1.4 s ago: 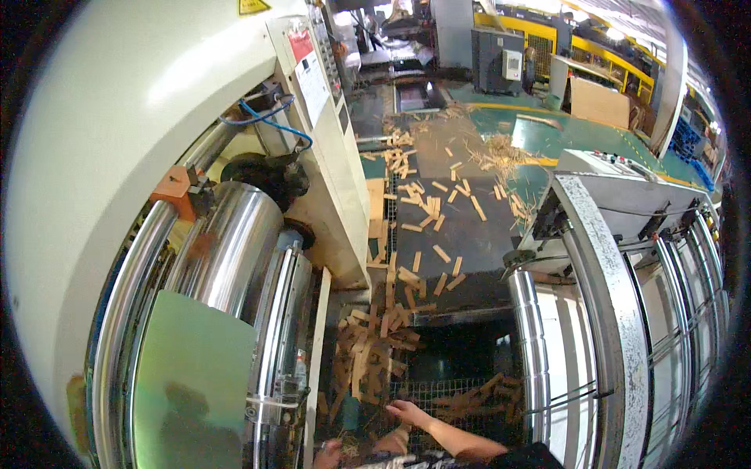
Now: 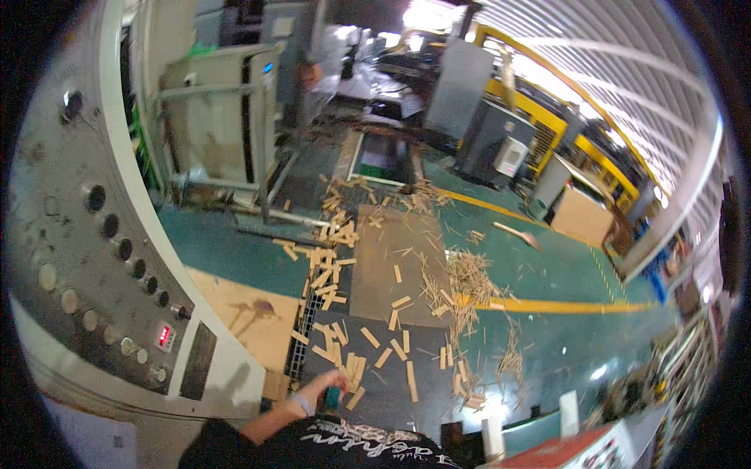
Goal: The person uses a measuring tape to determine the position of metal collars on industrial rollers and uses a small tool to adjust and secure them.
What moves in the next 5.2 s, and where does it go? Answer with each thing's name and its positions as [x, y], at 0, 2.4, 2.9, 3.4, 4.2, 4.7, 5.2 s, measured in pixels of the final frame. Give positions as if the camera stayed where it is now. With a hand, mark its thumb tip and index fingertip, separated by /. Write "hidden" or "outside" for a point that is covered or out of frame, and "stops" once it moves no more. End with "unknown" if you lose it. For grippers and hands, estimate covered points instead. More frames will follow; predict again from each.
green tape measure: [332, 396] [96, 290] [68, 373] hidden hidden hidden hidden
metal hex key: hidden [91, 313] [70, 413] hidden hidden hidden hidden
left hand: [336, 373]/[349, 382] [84, 300]/[87, 297] [63, 387]/[68, 385] unknown
right hand: [416, 428]/[417, 428] [90, 308]/[95, 306] unknown

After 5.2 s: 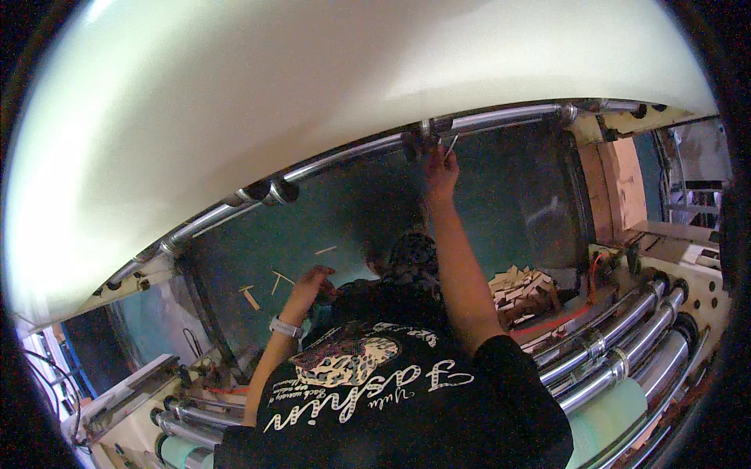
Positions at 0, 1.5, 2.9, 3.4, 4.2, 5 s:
green tape measure: [319, 307] [320, 289] [343, 289] [272, 261] [278, 201] [272, 213]
metal hex key: [451, 148] [460, 141] [346, 250] [448, 163] [438, 144] [407, 182]
left hand: [327, 270]/[333, 272] [318, 269]/[320, 268] [361, 276]/[351, 237] [286, 235]/[288, 231] [282, 195]/[279, 193] [274, 197]/[267, 194]
right hand: [441, 147]/[437, 148] [458, 151]/[464, 158] [348, 279]/[342, 257] [439, 159]/[442, 159] [437, 141]/[440, 138] [449, 144]/[417, 145]

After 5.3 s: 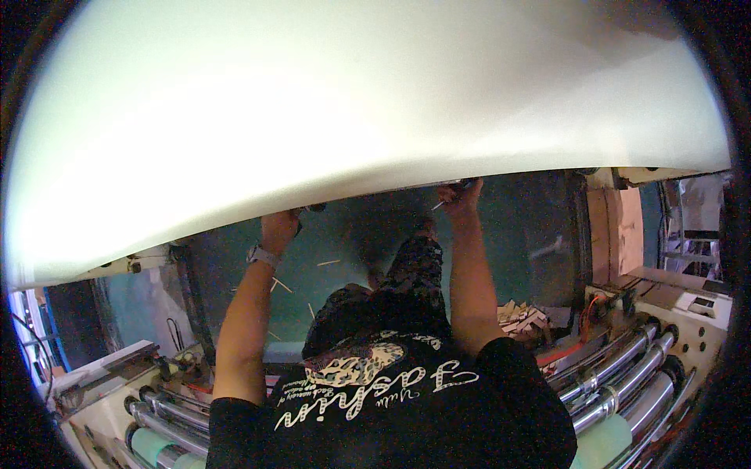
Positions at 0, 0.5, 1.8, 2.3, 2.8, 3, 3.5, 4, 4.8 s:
green tape measure: [296, 223] [292, 232] [276, 226] [283, 215] [279, 221] [280, 220] [277, 222] [278, 223] [286, 221]
metal hex key: [440, 204] [434, 202] [462, 177] [463, 173] [468, 179] [431, 228] [423, 205] [430, 216] [470, 175]
steel roller collar: [460, 184] [456, 169] [450, 164] [452, 159] [454, 159] [454, 162] [449, 167] [449, 170] [455, 164]
left hand: [299, 205]/[295, 195] [297, 214]/[295, 211] [281, 211]/[280, 205] [288, 202]/[288, 196] [287, 204]/[287, 196] [287, 202]/[287, 195] [280, 204]/[281, 193] [281, 206]/[281, 193] [294, 203]/[293, 197]
right hand: [480, 171]/[453, 172] [475, 169]/[447, 163] [447, 175]/[451, 178] [452, 170]/[453, 166] [464, 177]/[456, 180] [468, 187]/[446, 192] [463, 166]/[438, 165] [464, 173]/[439, 176] [457, 173]/[460, 169]

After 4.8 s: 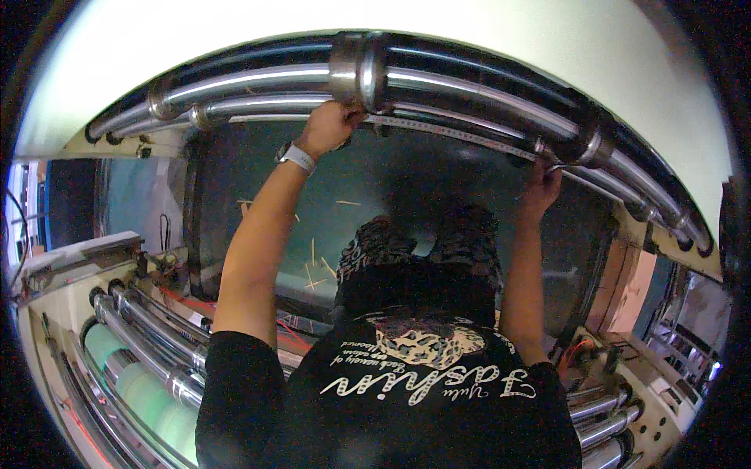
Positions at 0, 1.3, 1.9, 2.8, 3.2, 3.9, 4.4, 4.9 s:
green tape measure: [346, 135] [335, 137] [338, 138] [366, 122] [347, 130] [350, 128] [347, 131] [358, 124]
metal hex key: [552, 169] [484, 182] [489, 200] [557, 173] [539, 184] [493, 192] [493, 194] [555, 175]
left hand: [362, 118]/[363, 112] [349, 117]/[347, 111] [351, 120]/[350, 114] [366, 117]/[368, 109] [357, 118]/[359, 109] [360, 118]/[358, 111] stops
right hand: [540, 161]/[544, 159] [537, 166]/[514, 155] [533, 168]/[517, 165] [547, 160]/[548, 159] [540, 169]/[531, 170] [533, 165]/[517, 159] [529, 166]/[515, 165] [545, 161]/[548, 160]

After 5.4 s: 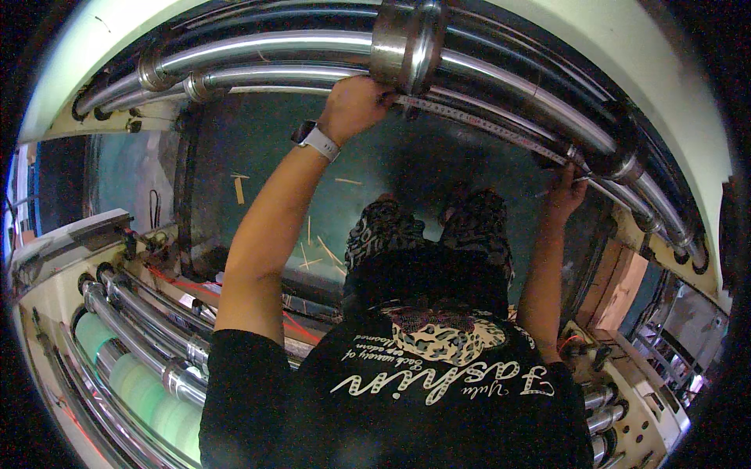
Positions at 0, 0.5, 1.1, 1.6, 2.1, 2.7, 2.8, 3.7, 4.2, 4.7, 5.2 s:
green tape measure: [385, 103] [387, 102] [385, 102] [391, 104] [407, 107] [406, 106] [406, 107] [388, 103] [403, 97] [395, 96] [353, 182]
metal hex key: [578, 179] [578, 180] [577, 176] [586, 181] [599, 192] [598, 194] [598, 195] [553, 159] [558, 155] [552, 155] [503, 246]
left hand: [389, 99]/[389, 93] [388, 101]/[390, 92] [390, 98]/[390, 92] [390, 101]/[394, 96] [402, 101]/[401, 100] [402, 101]/[399, 99] [402, 102]/[400, 99] [378, 96]/[379, 92] [379, 92]/[388, 84] [381, 89]/[393, 79] [369, 172]/[359, 174]
right hand: [570, 164]/[571, 162] [570, 165]/[571, 162] [566, 165]/[569, 163] [574, 172]/[575, 171] [590, 180]/[587, 182] [586, 182]/[585, 183] [586, 183]/[585, 183] [544, 153]/[543, 150] [545, 151]/[549, 147] [542, 149]/[549, 147] [493, 248]/[492, 248]

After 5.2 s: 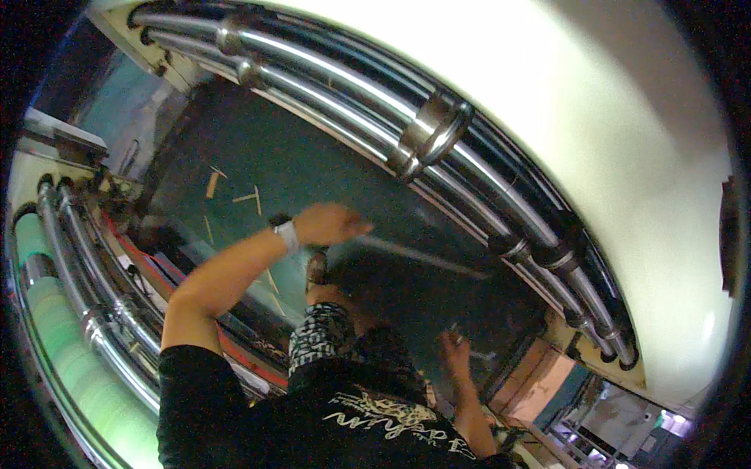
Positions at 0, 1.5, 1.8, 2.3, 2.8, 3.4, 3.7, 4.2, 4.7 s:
metal hex key: [454, 334] [337, 383] [369, 390] [416, 387] [449, 383] [326, 377] [295, 368] [281, 354] hidden
left hand: [362, 231]/[349, 229] [238, 411]/[243, 393] [245, 384]/[253, 369] [311, 359]/[321, 351] [325, 382]/[333, 368] [268, 364]/[274, 343] [227, 386]/[247, 368] [235, 369]/[252, 349] [300, 362]/[305, 351]
right hand: [445, 334]/[443, 334] [365, 398]/[356, 389] [390, 408]/[373, 393] [426, 423]/[419, 411] [427, 390]/[422, 393] [313, 385]/[312, 374] [290, 384]/[291, 373] [288, 375]/[286, 358] [336, 373]/[326, 367]

